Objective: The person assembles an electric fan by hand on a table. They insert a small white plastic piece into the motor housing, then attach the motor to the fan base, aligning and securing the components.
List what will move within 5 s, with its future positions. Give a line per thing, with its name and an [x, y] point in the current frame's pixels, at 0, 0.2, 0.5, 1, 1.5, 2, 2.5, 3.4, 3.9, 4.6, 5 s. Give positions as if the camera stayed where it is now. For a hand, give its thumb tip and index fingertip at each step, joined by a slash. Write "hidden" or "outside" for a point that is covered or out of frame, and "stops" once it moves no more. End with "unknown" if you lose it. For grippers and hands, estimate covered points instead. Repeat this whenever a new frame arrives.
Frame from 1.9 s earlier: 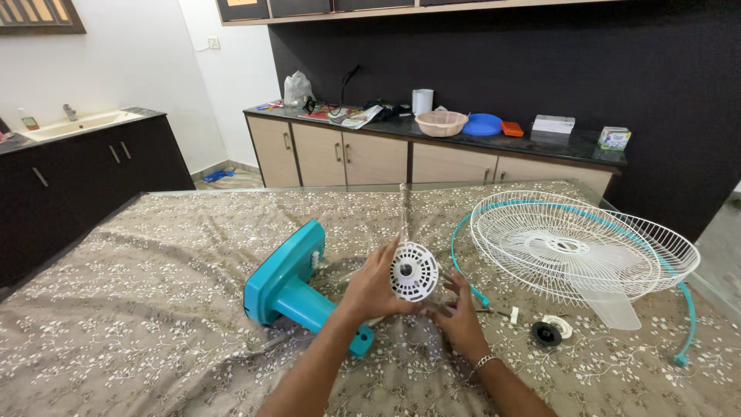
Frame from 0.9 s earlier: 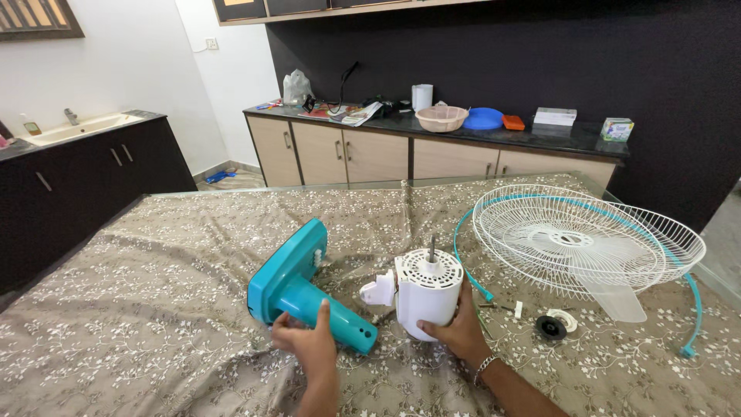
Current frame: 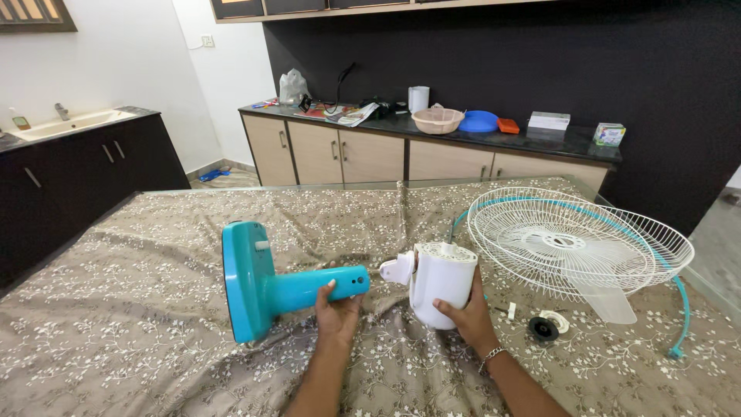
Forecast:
white fan motor housing: [441, 285] [431, 291] [427, 293] [425, 292] stops
teal fan base: [276, 287] [275, 290] [277, 287] [293, 277] [288, 288] [289, 286] [289, 287] [291, 281] [292, 281] [297, 273] [293, 279]
left hand: [333, 285]/[334, 266] [335, 291]/[338, 270] [334, 289]/[345, 270] [355, 284]/[356, 276] [352, 289]/[355, 284] [352, 292]/[355, 284] [354, 296]/[356, 286] [346, 281]/[347, 278] [348, 277]/[352, 280] stops
right hand: [435, 303]/[468, 258] [426, 310]/[458, 263] [422, 314]/[455, 260] [418, 311]/[455, 259] [419, 298]/[444, 256] [429, 292]/[439, 266] [446, 283]/[441, 281] [426, 299]/[445, 272] stops

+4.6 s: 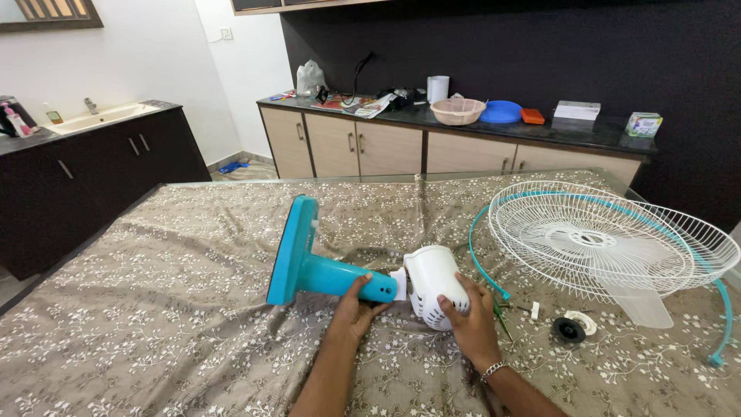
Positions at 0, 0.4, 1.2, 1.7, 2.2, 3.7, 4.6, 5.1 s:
small white knob screw: [535, 310] [535, 310] [535, 310] [533, 306] [531, 302] [383, 292] hidden hidden
right hand: [441, 299]/[459, 275] [446, 297]/[463, 273] [463, 281]/[477, 265] [528, 309]/[528, 301] [527, 311]/[533, 299] [380, 312]/[391, 288] [383, 316]/[369, 275] [390, 314]/[376, 285]

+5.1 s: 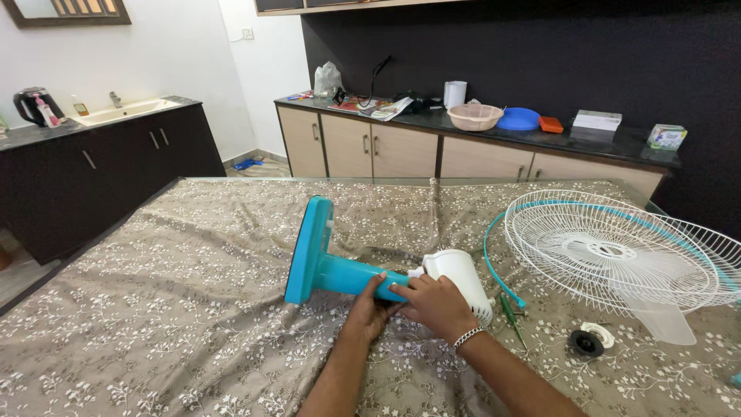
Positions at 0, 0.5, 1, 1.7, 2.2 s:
right hand: [405, 316]/[392, 286] [401, 299]/[410, 291] [408, 309]/[392, 286] [405, 307]/[393, 288] [397, 298]/[414, 298]

